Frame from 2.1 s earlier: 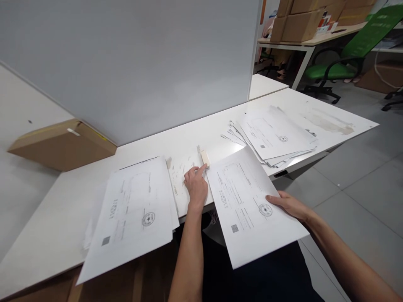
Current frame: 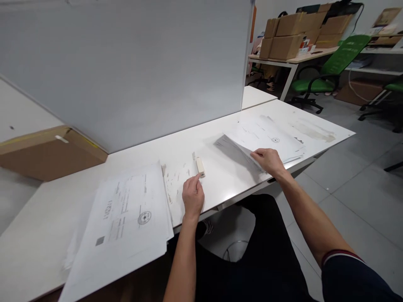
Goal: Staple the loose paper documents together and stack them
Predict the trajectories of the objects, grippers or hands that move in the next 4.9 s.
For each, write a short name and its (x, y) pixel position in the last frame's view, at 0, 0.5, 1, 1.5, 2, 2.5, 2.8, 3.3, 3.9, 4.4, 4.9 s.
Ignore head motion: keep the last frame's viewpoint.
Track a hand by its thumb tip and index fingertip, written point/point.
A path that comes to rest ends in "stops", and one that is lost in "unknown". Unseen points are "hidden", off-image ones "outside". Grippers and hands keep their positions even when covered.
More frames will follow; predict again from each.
stamped white paper document: (253, 151) (220, 169) (223, 173) (222, 174) (223, 178) (219, 175) (208, 152) (208, 150) (212, 172) (208, 179) (242, 190)
left hand: (199, 182)/(201, 174) (204, 177)/(209, 175) (206, 179)/(207, 178) (199, 179)/(203, 180) (203, 180)/(205, 179) (197, 181)/(199, 177) (184, 177)/(184, 169) (187, 174)/(189, 169) (193, 188)/(176, 180) (193, 189)/(190, 186) (184, 178)/(180, 178)
right hand: (252, 154)/(251, 159) (228, 190)/(237, 196) (225, 193)/(227, 201) (220, 195)/(221, 200) (225, 188)/(224, 191) (236, 161)/(232, 160) (239, 151)/(233, 146) (236, 159)/(229, 153) (251, 151)/(247, 159) (248, 158)/(247, 166) (271, 181)/(275, 189)

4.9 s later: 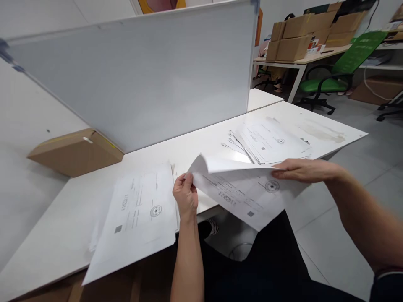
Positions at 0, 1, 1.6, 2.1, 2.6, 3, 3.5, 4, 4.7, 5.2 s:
stamped white paper document: (246, 187) (248, 209) (259, 195) (202, 207) (140, 220) stops
stamped white paper document: (270, 138) (270, 138) (270, 138) (270, 138) (270, 138) (269, 139) (263, 144) (241, 158) (247, 161) (248, 160)
left hand: (192, 175)/(188, 175) (203, 180)/(206, 169) (203, 181)/(205, 169) (207, 176)/(205, 170) (201, 181)/(203, 174) (203, 180)/(205, 169) (204, 180)/(206, 171) (224, 169)/(226, 170) (230, 170)/(228, 178) (230, 168)/(227, 176)
right hand: (273, 178)/(277, 186) (264, 205)/(266, 210) (274, 198)/(275, 202) unknown

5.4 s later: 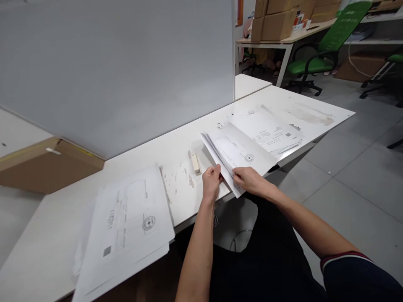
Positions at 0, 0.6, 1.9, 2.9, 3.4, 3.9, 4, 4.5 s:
stamped white paper document: (238, 154) (243, 155) (192, 152) (208, 171) (205, 176) (237, 175) (241, 187) (248, 211)
left hand: (220, 165)/(219, 172) (211, 154)/(216, 156) (180, 175)/(172, 164) (180, 187)/(177, 185) (188, 192)/(184, 191) (177, 184)/(176, 184) (182, 181)/(181, 181) (190, 180)/(192, 170)
right hand: (235, 176)/(235, 181) (238, 171)/(234, 174) (218, 160)/(214, 155) (245, 145)/(245, 152) (241, 151)/(242, 159) (261, 162)/(265, 167) (265, 176)/(267, 182) (262, 204)/(265, 210)

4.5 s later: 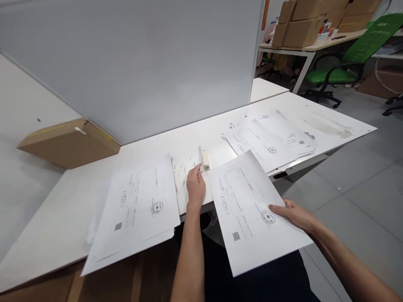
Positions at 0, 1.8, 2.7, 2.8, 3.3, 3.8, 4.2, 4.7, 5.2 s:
stamped white paper document: (253, 210) (141, 204) stops
stamped white paper document: (259, 146) (259, 146) (249, 151) (243, 158) (244, 176) (245, 187) (208, 177) (231, 188) (248, 193)
right hand: (268, 205)/(270, 212) (196, 173)/(203, 178) (245, 164)/(245, 169) (240, 172)/(240, 176) (268, 168)/(270, 165) (272, 180)/(272, 183) (297, 173)/(294, 169) (269, 180)/(265, 178) (267, 182)/(264, 185)

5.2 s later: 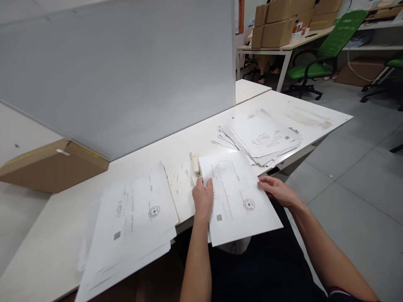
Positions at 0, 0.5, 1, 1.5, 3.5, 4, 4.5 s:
stamped white paper document: (237, 197) (237, 199) (227, 159) (206, 149) (250, 196) (156, 205) (140, 213)
left hand: (210, 180)/(208, 184) (208, 184)/(202, 182) (193, 172)/(195, 168) (180, 169)/(180, 163) (193, 183)/(196, 169) unknown
right hand: (258, 182)/(257, 185) (253, 185)/(250, 184) (259, 166)/(254, 161) (233, 158)/(230, 150) (259, 192)/(260, 195) (175, 188)/(177, 189) (183, 176)/(185, 176)

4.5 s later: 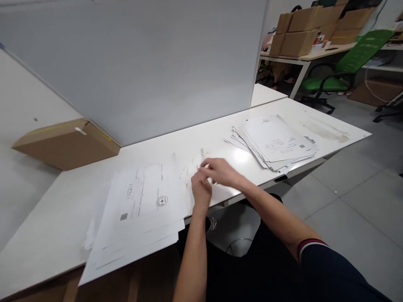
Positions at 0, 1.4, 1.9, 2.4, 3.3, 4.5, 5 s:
stamped white paper document with table: (275, 136) (262, 161) (247, 184) (248, 193) (249, 195) (240, 136) (232, 148)
left hand: (206, 176)/(207, 167) (226, 170)/(229, 170) (231, 178)/(229, 179) (224, 176)/(225, 176) (221, 176)/(222, 178) (206, 157)/(205, 154) (208, 162)/(205, 156)
right hand: (199, 169)/(200, 170) (248, 183)/(253, 188) (282, 181)/(283, 184) (269, 188)/(270, 195) (275, 186)/(272, 190) (274, 154)/(266, 147) (257, 157)/(251, 153)

